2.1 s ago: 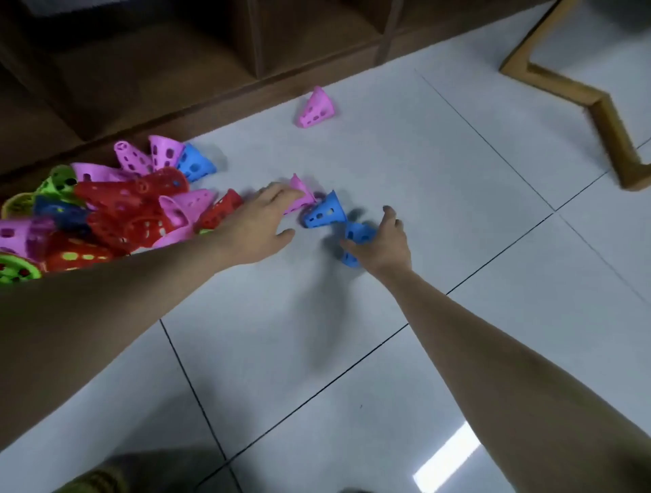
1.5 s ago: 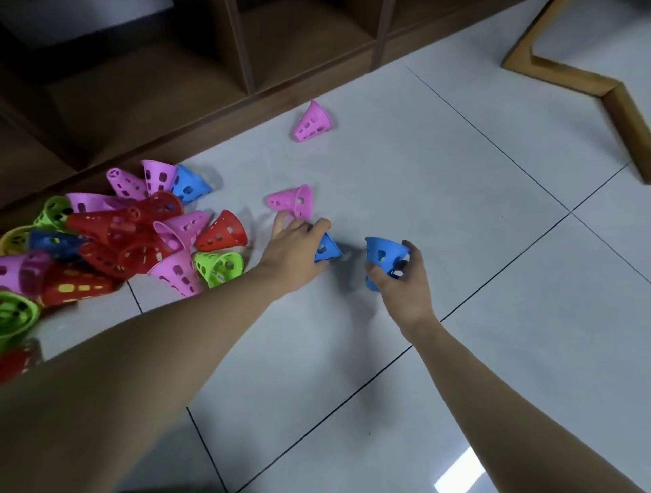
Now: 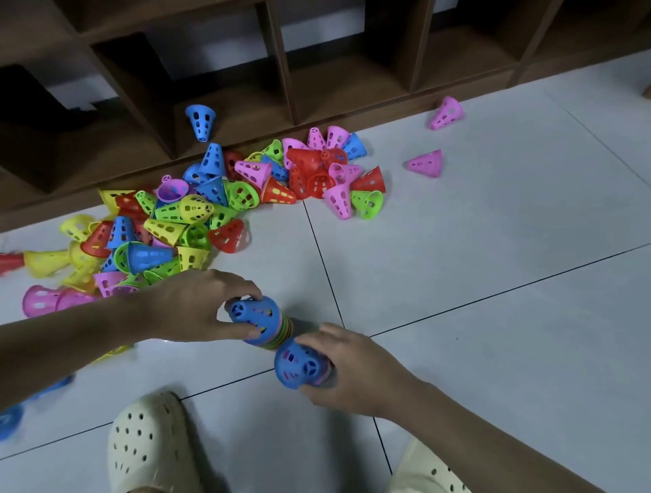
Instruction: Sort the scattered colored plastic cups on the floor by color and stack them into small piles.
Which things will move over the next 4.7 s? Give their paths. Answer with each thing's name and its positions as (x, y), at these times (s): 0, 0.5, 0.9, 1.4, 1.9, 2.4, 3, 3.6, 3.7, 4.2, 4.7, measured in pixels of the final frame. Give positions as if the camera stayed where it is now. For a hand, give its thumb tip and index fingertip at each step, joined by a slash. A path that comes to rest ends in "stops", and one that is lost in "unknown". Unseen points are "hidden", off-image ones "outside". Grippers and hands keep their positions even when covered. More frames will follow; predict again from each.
pink plastic cup: (426, 164) (426, 164) (426, 164) (426, 164) (426, 164) (430, 141) (420, 127) (268, 218) (252, 264) (252, 320) (255, 320)
pink plastic cup: (447, 113) (447, 113) (447, 113) (447, 113) (447, 113) (445, 115) (485, 128) (379, 222) (356, 265) (310, 363) (309, 367)
left hand: (255, 330)/(264, 299) (340, 229)/(336, 225) (387, 197)/(389, 186) (431, 163)/(435, 125) (432, 164)/(425, 140) (435, 160)/(424, 136) (423, 141)/(417, 134) (277, 229)/(281, 206) (256, 277)/(267, 248) (246, 334)/(260, 303) (280, 204)/(278, 209)
right hand: (302, 386)/(294, 347) (403, 251)/(406, 247) (465, 198)/(464, 202) (479, 129)/(483, 129) (460, 117)/(471, 104) (452, 113)/(451, 119) (475, 112)/(493, 101) (373, 201)/(368, 213) (342, 246)/(339, 246) (291, 374)/(305, 341) (347, 233)/(355, 240)

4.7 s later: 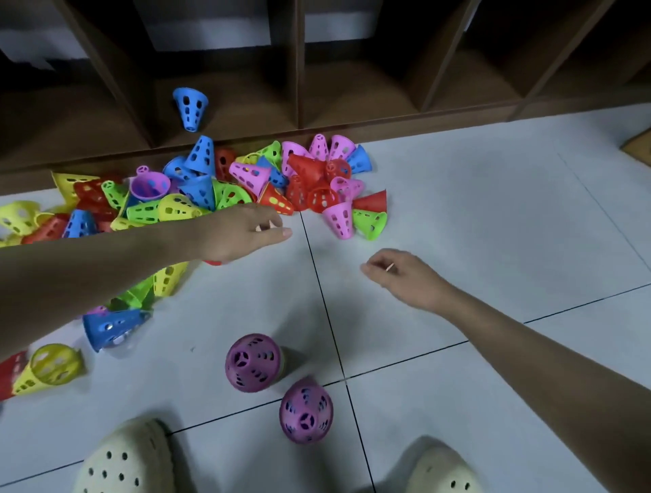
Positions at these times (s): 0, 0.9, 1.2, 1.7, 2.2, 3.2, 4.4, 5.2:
pink plastic cup: (339, 220) (317, 250) (317, 254) (231, 302) (251, 367) (254, 369) (254, 369) hidden
green plastic cup: (369, 224) (371, 246) (365, 244) (348, 329) (307, 428) (292, 403) stops
red plastic cup: (214, 242) (214, 242) (214, 242) (214, 242) (214, 242) (231, 261) (268, 271) (251, 366)
red plastic cup: (371, 202) (371, 202) (371, 202) (371, 202) (371, 202) (368, 225) (341, 299) (317, 409)
left hand: (293, 232)/(284, 231) (318, 256)/(314, 235) (326, 259)/(301, 257) (229, 301)/(239, 293) (247, 401)/(258, 345) (240, 270)/(212, 250) (273, 282)/(270, 268) (258, 394)/(254, 336)
right hand: (360, 267)/(367, 274) (369, 256)/(382, 239) (355, 252)/(367, 251) (332, 340)/(345, 331) (299, 450)/(303, 397) (369, 241)/(371, 223) (337, 275)/(332, 291) (307, 446)/(300, 380)

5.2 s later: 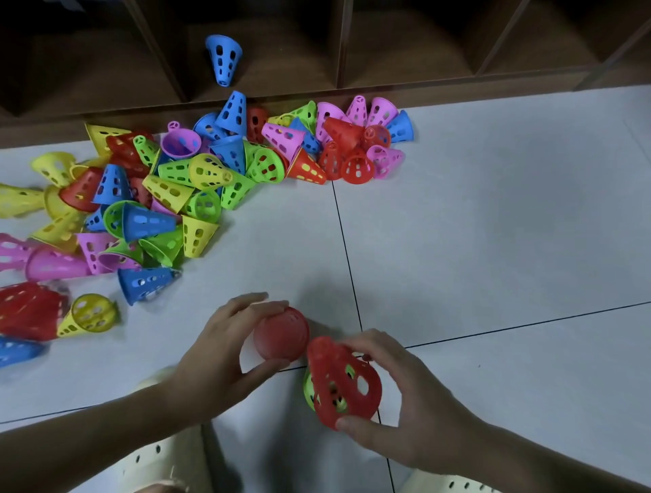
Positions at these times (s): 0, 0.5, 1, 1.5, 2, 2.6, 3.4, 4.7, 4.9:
yellow plastic cup: (197, 235) (197, 235) (197, 235) (221, 266) (160, 254) (238, 324) (284, 336) (290, 341) (290, 341)
yellow plastic cup: (210, 172) (210, 172) (210, 172) (210, 172) (206, 172) (287, 232) (328, 388) (331, 371) (331, 371)
green plastic cup: (236, 190) (236, 190) (236, 190) (236, 190) (236, 190) (236, 190) (236, 190) (236, 190) (247, 181)
left hand: (288, 363)/(286, 305) (231, 270)/(211, 245) (222, 256)/(209, 224) (238, 285)/(216, 254) (156, 257)/(168, 240) (240, 341)/(252, 294) (291, 363)/(295, 310) (252, 200)/(235, 164) (253, 194)/(230, 153)
right hand: (338, 420)/(334, 355) (329, 358)/(324, 319) (331, 277)/(332, 271) (261, 212)/(255, 178) (212, 181)/(207, 151) (289, 216)/(281, 210) (330, 414)/(317, 382) (380, 264)/(376, 268) (382, 260)/(379, 265)

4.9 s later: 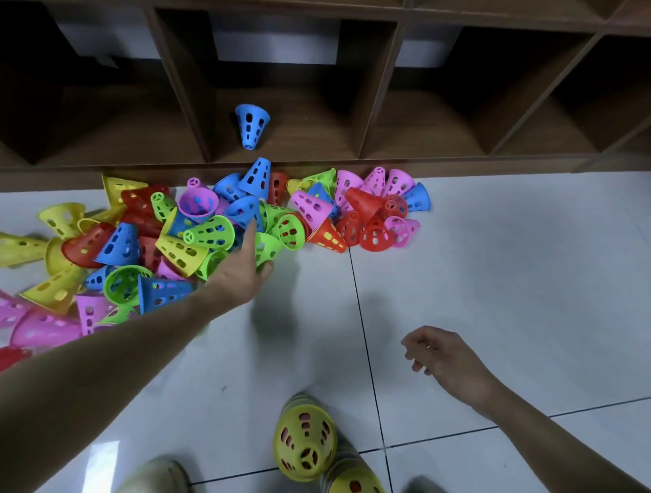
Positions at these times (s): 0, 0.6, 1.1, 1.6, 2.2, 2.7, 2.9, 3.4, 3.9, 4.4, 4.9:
green plastic cup: (267, 248) (277, 319) (275, 326) (279, 338) (279, 338) hidden hidden hidden hidden hidden hidden
green plastic cup: (289, 231) (289, 231) (289, 231) (236, 286) (233, 300) (274, 339) (282, 333) stops
red plastic cup: (328, 236) (328, 236) (328, 236) (318, 237) (347, 297) (345, 328) stops
pink plastic cup: (402, 231) (402, 231) (402, 231) (402, 231) (402, 231) (402, 231) (404, 240) (410, 249) (405, 265) (396, 286) (362, 300)
red plastic cup: hidden (284, 237) (284, 237) (284, 237) (284, 237) (284, 237) (284, 237) (286, 239) (300, 243) (287, 263) (264, 296)
left hand: (271, 262)/(252, 219) (279, 329)/(280, 285) (279, 336)/(269, 311) (256, 288)/(239, 261) (250, 314)/(231, 288) (281, 337)/(276, 322) (267, 287)/(267, 283) (287, 249)/(282, 224) (321, 249)/(285, 239) (303, 279)/(274, 267) (277, 322)/(269, 291)
right hand: (409, 348)/(405, 353) (383, 341)/(382, 348) (361, 278)/(362, 264) (313, 248)/(323, 237) (348, 303)/(351, 291) (361, 275)/(369, 265) (388, 246)/(407, 229) (403, 248)/(413, 241) (397, 269)/(407, 261) (392, 274)/(394, 281) (357, 301)/(358, 285)

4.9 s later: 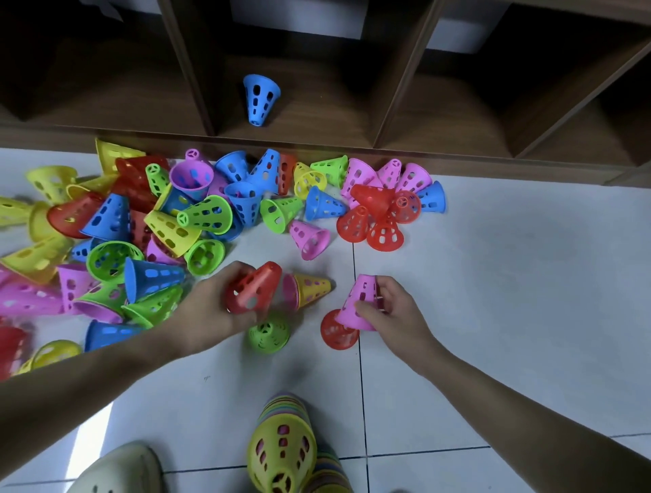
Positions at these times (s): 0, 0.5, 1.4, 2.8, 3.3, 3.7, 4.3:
pink plastic cup: (360, 303) (337, 333) (336, 332) hidden hidden hidden hidden
red plastic cup: (255, 289) (258, 328) (260, 333) (260, 333) hidden hidden hidden
yellow plastic cup: (310, 290) (310, 290) (308, 274) (335, 342) stops
pink plastic cup: (290, 292) (290, 292) (280, 267) (302, 301) (302, 301) (311, 284) (356, 290)
yellow plastic cup: (172, 233) (172, 233) (169, 226) (243, 293) (262, 333) stops
green plastic cup: (204, 256) (204, 256) (204, 256) (204, 256) (204, 256) (239, 271) (241, 284)
left hand: (267, 318)/(262, 284) (269, 350)/(268, 312) (183, 254)/(171, 221) (239, 288)/(229, 273) (249, 314)/(250, 293) (235, 289)/(233, 244) (243, 293)/(237, 273)
right hand: (355, 304)/(358, 286) (340, 329)/(345, 311) (306, 289)/(321, 280) (348, 360)/(352, 337) (336, 315)/(340, 285) (316, 307)/(321, 270) (364, 300)/(360, 294)

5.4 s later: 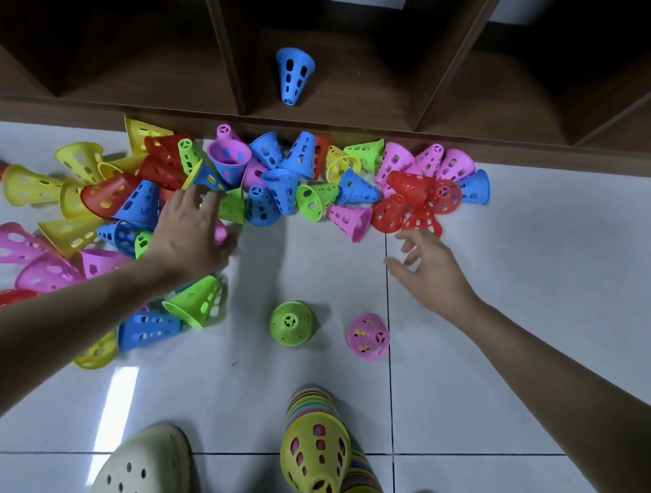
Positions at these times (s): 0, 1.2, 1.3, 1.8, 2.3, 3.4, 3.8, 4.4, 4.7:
green plastic cup: (231, 206) (296, 295) (292, 299) (278, 320) (293, 327) (310, 306) stops
red plastic cup: (421, 223) (405, 241) (406, 242) (405, 252) (400, 275) (384, 327) stops
red plastic cup: (410, 187) (410, 187) (410, 187) (410, 187) (410, 187) (410, 187) (437, 240) (446, 272) (444, 285)
green plastic cup: (316, 200) (316, 200) (316, 200) (316, 200) (316, 200) (324, 203) (307, 233) (315, 243) (307, 247)
left hand: (238, 235)/(220, 198) (294, 318)/(289, 276) (292, 324)/(287, 280) (268, 336)/(266, 309) (289, 342)/(294, 307) (315, 243)/(316, 203) (300, 262)/(283, 224) (321, 245)/(318, 227) (310, 239)/(285, 239)
right hand: (387, 261)/(394, 241) (400, 256)/(409, 250) (397, 257)/(412, 240) (393, 261)/(424, 248) (389, 291)/(419, 268) (378, 352)/(384, 312) (430, 244)/(437, 228) (432, 279)/(444, 277) (432, 284)/(436, 279)

